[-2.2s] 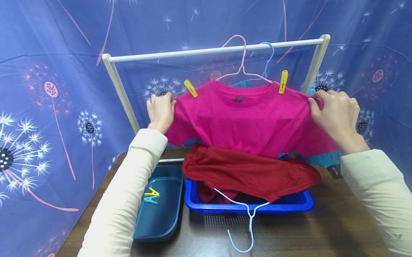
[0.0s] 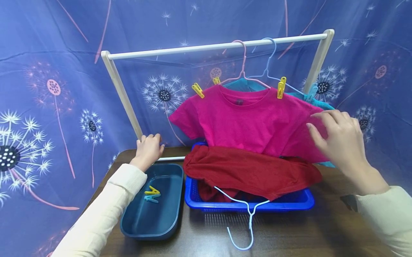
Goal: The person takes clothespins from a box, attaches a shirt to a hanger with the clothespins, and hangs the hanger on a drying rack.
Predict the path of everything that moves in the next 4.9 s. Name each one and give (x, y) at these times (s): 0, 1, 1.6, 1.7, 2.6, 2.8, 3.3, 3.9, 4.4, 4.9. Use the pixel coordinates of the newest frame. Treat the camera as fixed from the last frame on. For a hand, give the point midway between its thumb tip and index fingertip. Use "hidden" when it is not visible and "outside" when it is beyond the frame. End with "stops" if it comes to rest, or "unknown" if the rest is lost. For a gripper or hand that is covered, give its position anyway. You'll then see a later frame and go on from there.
light blue wire hanger: (251, 213) (251, 213) (251, 213) (251, 213) (251, 213) (251, 213) (250, 213) (250, 212) (248, 212) (250, 197)
left hand: (164, 144) (162, 181) (160, 199) (160, 200) (163, 195) (163, 195) (162, 196) (161, 194) (162, 189) (167, 178)
right hand: (319, 121) (298, 169) (301, 183) (301, 183) (303, 184) (303, 185) (302, 184) (302, 179) (299, 183) (299, 178)

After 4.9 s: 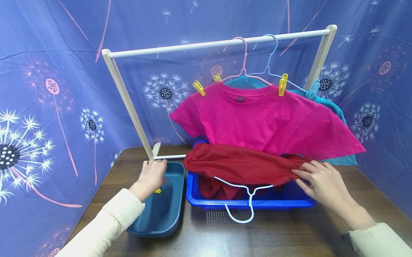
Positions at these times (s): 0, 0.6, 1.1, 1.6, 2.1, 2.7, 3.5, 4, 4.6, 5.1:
light blue wire hanger: (250, 195) (248, 160) (250, 147) (249, 139) (249, 137) stops
light blue clothespin: hidden (168, 159) (179, 150) (190, 148) (201, 150) (203, 151) (206, 150) stops
left hand: (168, 176) (172, 161) (183, 152) (190, 148) (201, 149) (202, 149) (204, 148) stops
right hand: (300, 176) (302, 167) (300, 163) (298, 163) (297, 163) (298, 162) (299, 161) (299, 162) (299, 163) (306, 163)

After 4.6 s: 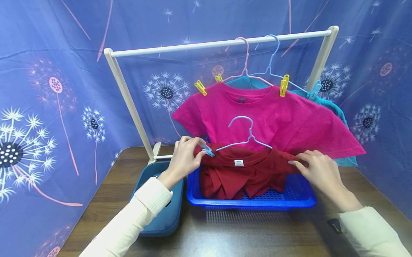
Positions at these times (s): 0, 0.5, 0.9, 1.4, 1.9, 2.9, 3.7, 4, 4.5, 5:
left hand: (209, 149) (208, 148) (201, 150) (185, 161) (173, 176) (157, 186) (156, 190) (156, 190) (156, 193) (158, 186)
right hand: (299, 164) (306, 164) stops

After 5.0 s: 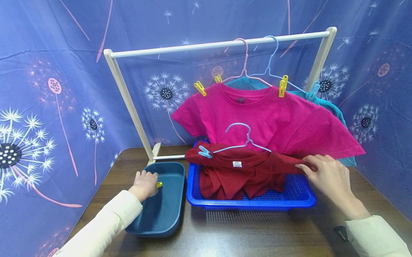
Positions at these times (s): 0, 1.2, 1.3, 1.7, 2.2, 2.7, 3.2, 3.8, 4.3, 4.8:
dark red T-shirt: (243, 173) (243, 172) (243, 172) (243, 172) (243, 172) (243, 172) (246, 172) (257, 177) (262, 180) (262, 180)
yellow clothespin: (158, 185) (173, 158) (175, 156) (182, 146) (192, 143) (212, 146) (237, 156) (266, 158) (282, 151) hidden
left hand: (158, 187) (175, 160) (177, 157) (185, 147) (197, 143) (218, 146) (245, 158) (275, 159) (292, 152) (295, 149)

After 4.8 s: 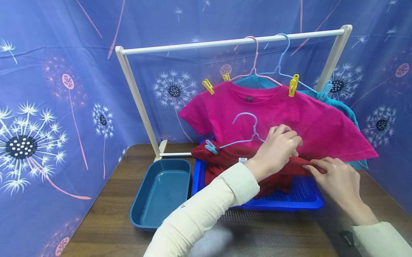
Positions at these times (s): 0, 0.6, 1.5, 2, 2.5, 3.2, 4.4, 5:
dark red T-shirt: (269, 181) (271, 181) (271, 184) (268, 182) (253, 174) (250, 172) stops
light blue wire hanger: (256, 133) (256, 132) (256, 132) (256, 132) (255, 132) (255, 131) (255, 131) (251, 120)
yellow clothespin: hidden hidden (293, 154) (291, 151) (291, 150) (290, 150) (290, 151) (286, 142)
left hand: (304, 150) (302, 153) (302, 151) (283, 158) (250, 151) (208, 140) (201, 154) (195, 150)

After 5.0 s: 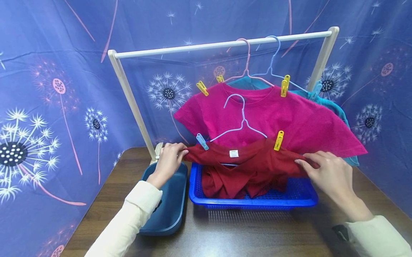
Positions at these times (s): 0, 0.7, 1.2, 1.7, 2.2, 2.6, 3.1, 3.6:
dark red T-shirt: (245, 169) (245, 160) (242, 151) (239, 140) (234, 133) (233, 137) (231, 145) (233, 145)
light blue wire hanger: (244, 120) (241, 98) (231, 78) (224, 59) (220, 52) (217, 59) (214, 70) (217, 70)
light blue clothespin: (202, 141) (194, 123) (184, 108) (177, 89) (175, 82) (175, 87) (175, 96) (184, 94)
yellow clothespin: (279, 141) (280, 120) (272, 101) (264, 81) (257, 72) (253, 77) (249, 90) (250, 91)
left hand: (191, 152) (182, 134) (172, 119) (164, 101) (162, 93) (162, 97) (163, 108) (162, 127)
right hand: (307, 160) (310, 141) (302, 123) (294, 102) (288, 91) (284, 95) (279, 108) (292, 115)

